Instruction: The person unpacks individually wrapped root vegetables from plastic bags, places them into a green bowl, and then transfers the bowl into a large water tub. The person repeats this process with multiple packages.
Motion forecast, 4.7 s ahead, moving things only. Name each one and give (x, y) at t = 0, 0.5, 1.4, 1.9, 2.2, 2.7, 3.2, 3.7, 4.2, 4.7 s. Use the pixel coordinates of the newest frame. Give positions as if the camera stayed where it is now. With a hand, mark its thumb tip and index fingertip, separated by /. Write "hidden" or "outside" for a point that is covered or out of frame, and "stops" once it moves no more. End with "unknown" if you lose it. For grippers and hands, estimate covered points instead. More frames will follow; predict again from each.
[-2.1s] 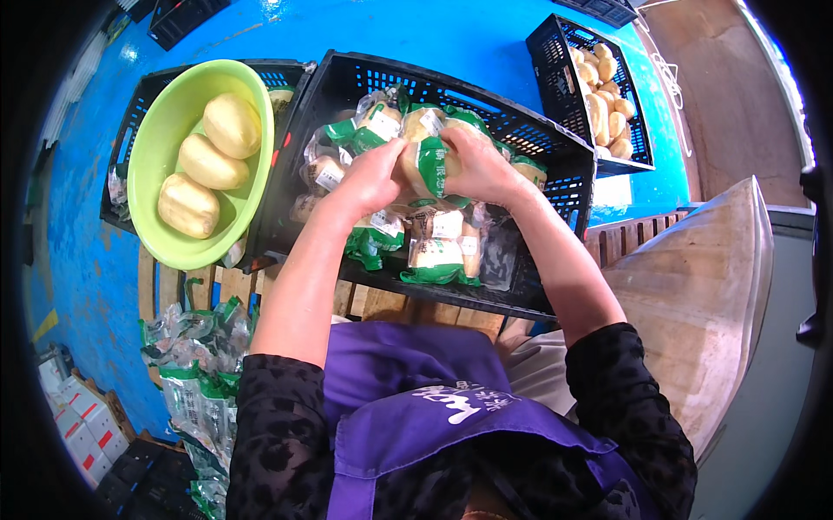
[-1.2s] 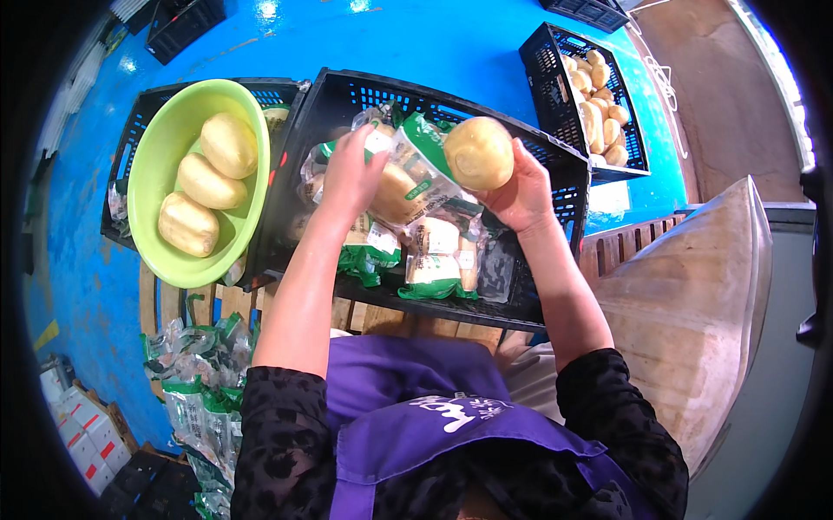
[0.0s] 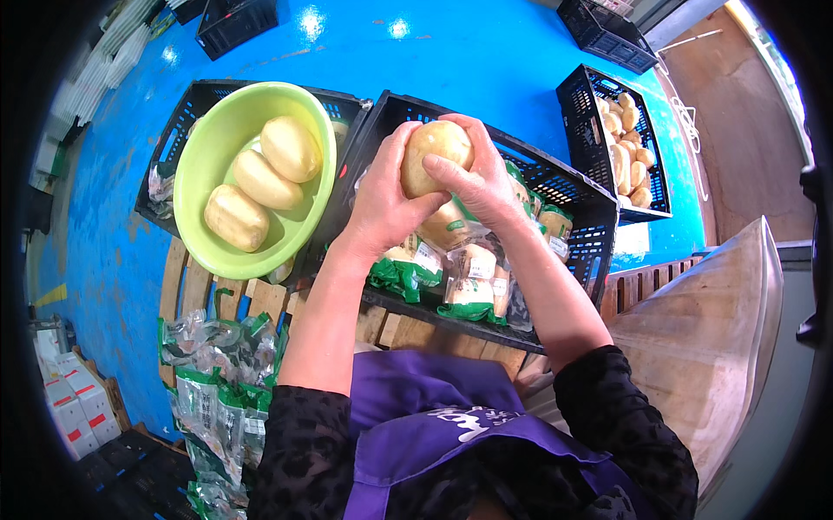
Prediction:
pale lotus root piece: (436, 159) (435, 160) (243, 130) stops
brownish lotus root piece: (449, 226) (449, 226) (441, 216) (448, 220) (458, 212) (536, 168) (475, 173) (467, 167) (468, 167) (455, 172)
clear and green plastic bag: (456, 224) (456, 224) (449, 209) (466, 216) (478, 208) (432, 209) (458, 222) stops
left hand: (450, 196)/(420, 126) (441, 197)/(419, 131) (399, 178)/(396, 161) (427, 196)/(420, 179) (441, 177)/(438, 183) (388, 166)/(370, 153) (446, 141)/(461, 141) (425, 127)/(445, 136) (428, 143)/(453, 153) (421, 154)/(432, 153)
right hand: (428, 162)/(446, 122) (462, 119)/(453, 121) (455, 210)/(451, 190) (459, 229)/(456, 192) (471, 224)/(472, 177) (562, 182)/(558, 151) (524, 169)/(486, 182) (507, 164)/(484, 151) (463, 179)/(490, 124) (484, 131)/(470, 128)

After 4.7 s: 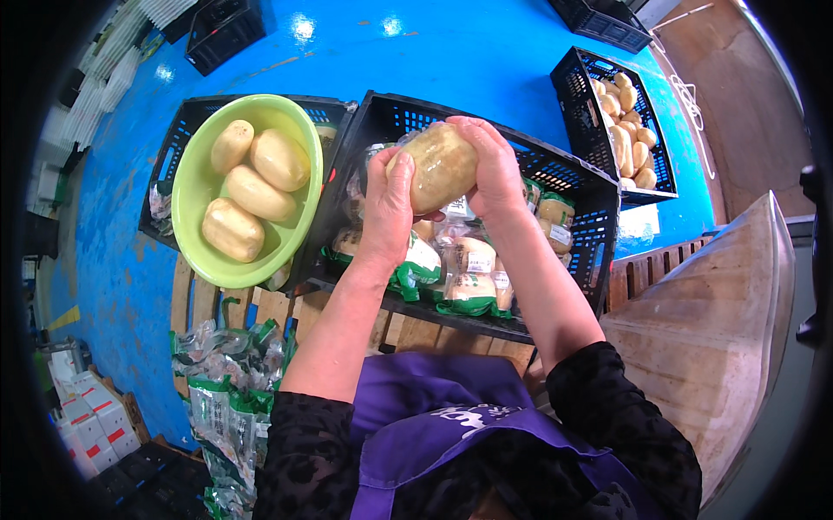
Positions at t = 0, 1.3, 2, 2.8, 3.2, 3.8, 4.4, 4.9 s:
brownish lotus root piece: (435, 168) (203, 180) stops
clear and green plastic bag: (429, 224) (456, 193) hidden hidden hidden hidden hidden hidden
clear and green plastic bag: (470, 274) (470, 274) (469, 274) (469, 211) (423, 207) (425, 216) (438, 224) (431, 234)
left hand: (397, 153)/(411, 150) (410, 187)/(398, 155) (169, 437)/(154, 456) (423, 175)/(422, 167) (397, 169)/(387, 179) (412, 181)/(406, 178) (419, 175)/(413, 185) (398, 173)/(389, 182)
right hand: (463, 122)/(450, 121) (519, 141)/(515, 125) (460, 240)/(462, 232) (529, 173)/(510, 165) (458, 191)/(470, 167) (425, 181)/(424, 179) (431, 189)/(430, 189) (435, 198)/(435, 198)

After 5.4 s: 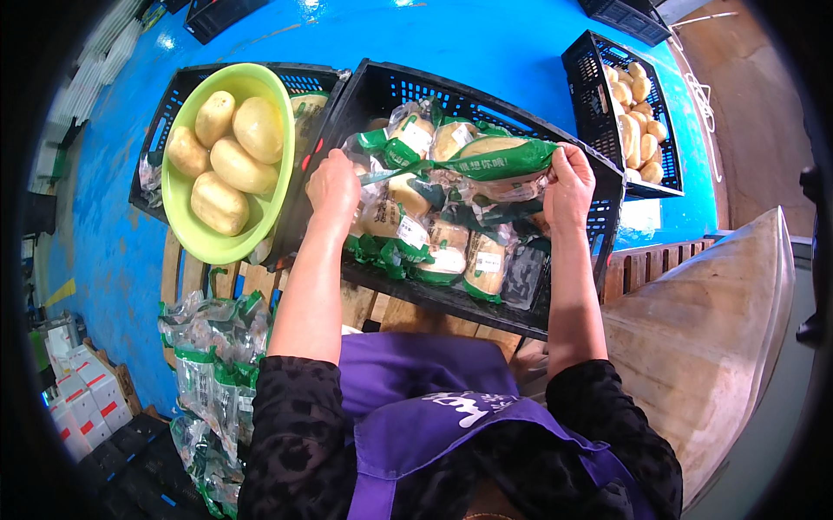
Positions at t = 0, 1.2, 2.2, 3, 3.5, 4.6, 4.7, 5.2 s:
clear and green plastic bag: (497, 172) (440, 216) (128, 381) hidden hidden hidden hidden hidden
long pale lotus root piece: hidden hidden (450, 210) (454, 217) (452, 189) (325, 122) (267, 120) (250, 200)
left hand: (348, 163)/(338, 166) (447, 169)/(453, 139) (141, 386)/(128, 391) (432, 176)/(438, 173) (419, 153)/(439, 170) (295, 132)/(290, 113) (240, 137)/(243, 124) (320, 133)/(331, 128)
right hand: (556, 148)/(553, 147) (480, 210)/(474, 208) (462, 211)/(463, 196) (483, 182)/(452, 189) (493, 173)/(476, 151) (440, 190)/(430, 146) (435, 198)/(411, 153) (455, 144)/(414, 150)

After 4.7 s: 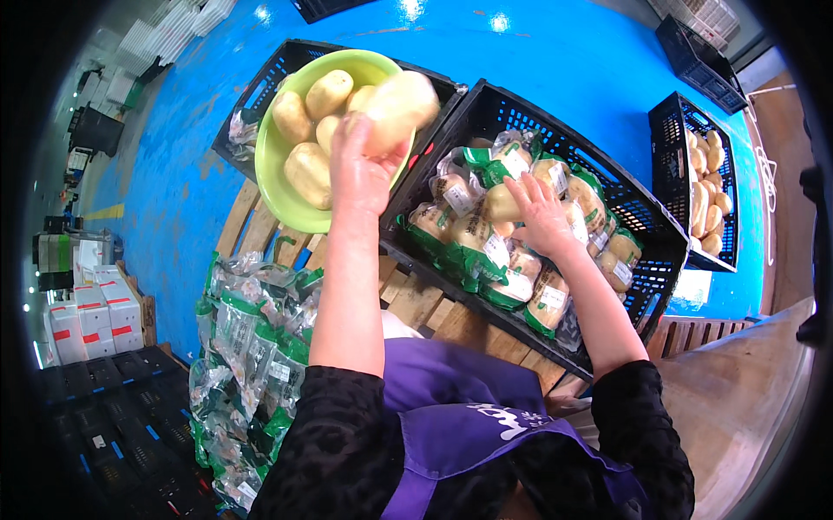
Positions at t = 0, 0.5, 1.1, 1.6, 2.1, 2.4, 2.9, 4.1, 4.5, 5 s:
long pale lotus root piece: (394, 112) (355, 181) stops
pale lotus root piece: (505, 203) (528, 197) (493, 202) (359, 103) stops
clear and green plastic bag: (618, 261) (618, 261) (618, 261) (618, 261) (618, 261) (618, 261) (619, 263) (558, 237) (559, 247) (558, 251)
left hand: (367, 119)/(367, 109) (446, 138)/(451, 137) (469, 159)/(486, 155) (336, 126)/(364, 127) (443, 125)/(460, 132) (469, 132)/(483, 140) (489, 148)/(498, 155) (537, 251)/(541, 205) (546, 235)/(545, 206) (540, 222)/(538, 218)
right hand: (522, 225)/(511, 178) (557, 179)/(517, 176) (540, 178)/(491, 196) (613, 225)/(611, 222) (623, 251)/(641, 256) (603, 266)/(631, 253) (616, 232)/(632, 235) (556, 245)/(560, 210) (548, 228)/(556, 212) (542, 229)/(542, 220)

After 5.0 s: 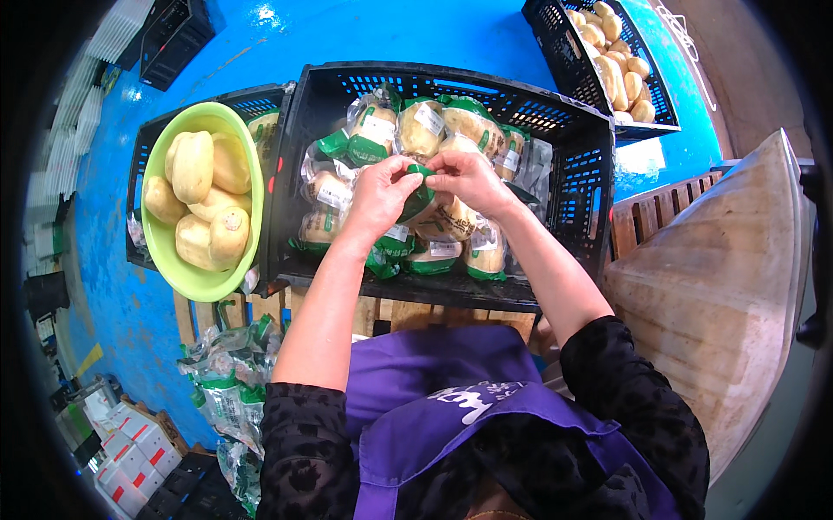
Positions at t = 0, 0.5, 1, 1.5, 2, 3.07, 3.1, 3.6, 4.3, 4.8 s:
clear and green plastic bag: (436, 208) (430, 214) (423, 211) (447, 183) (452, 137) (374, 175) (371, 187) (300, 145) (123, 374) (151, 428)
thick lotus root piece: hidden hidden hidden hidden hidden hidden hidden (400, 182) (321, 164) (285, 202)
yellowish lotus root piece: hidden hidden hidden hidden hidden hidden hidden (439, 175) (538, 236) (538, 236)
left hand: (420, 178)/(419, 174) (419, 175)/(417, 172) (412, 164)/(411, 171) (338, 159)/(331, 164) (405, 149)/(394, 142) (411, 145)/(390, 106) (409, 149)/(387, 108) (308, 115)/(283, 78) (142, 427)/(132, 424) (195, 269)/(185, 249)
right hand: (428, 183)/(425, 173) (431, 188)/(431, 172) (420, 178)/(426, 177) (490, 138)/(494, 137) (534, 120)/(515, 109) (464, 179)/(452, 179) (459, 180)/(451, 178) (445, 189)/(444, 177) (351, 145)/(325, 146) (291, 182)/(286, 179)

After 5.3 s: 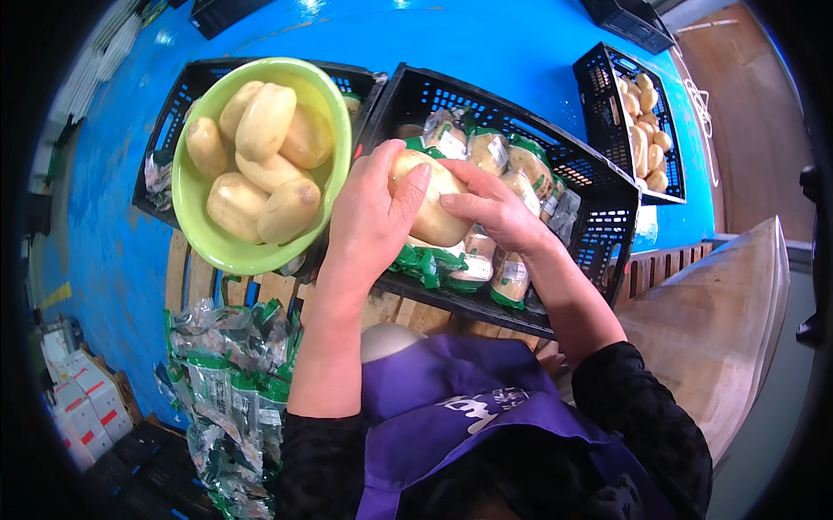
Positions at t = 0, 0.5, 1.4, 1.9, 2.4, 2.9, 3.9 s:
thick lotus root piece: (431, 198) (507, 195) (497, 204) (499, 197) (476, 189) (479, 222) (449, 172)
yellowish lotus root piece: (577, 276) (577, 276) (577, 276) (577, 276) (561, 270) (606, 206) (346, 78)
left hand: (421, 171)/(402, 147) (487, 158)/(490, 150) (489, 167)/(492, 161) (518, 231)/(502, 166) (482, 169)/(472, 144) (488, 165)/(496, 173) (409, 124)/(421, 133)
right hand: (447, 198)/(430, 172) (526, 174)/(484, 185) (535, 192)/(509, 195) (550, 255)/(561, 246) (553, 258)/(548, 244) (598, 170)/(586, 162) (423, 40)/(401, 74)

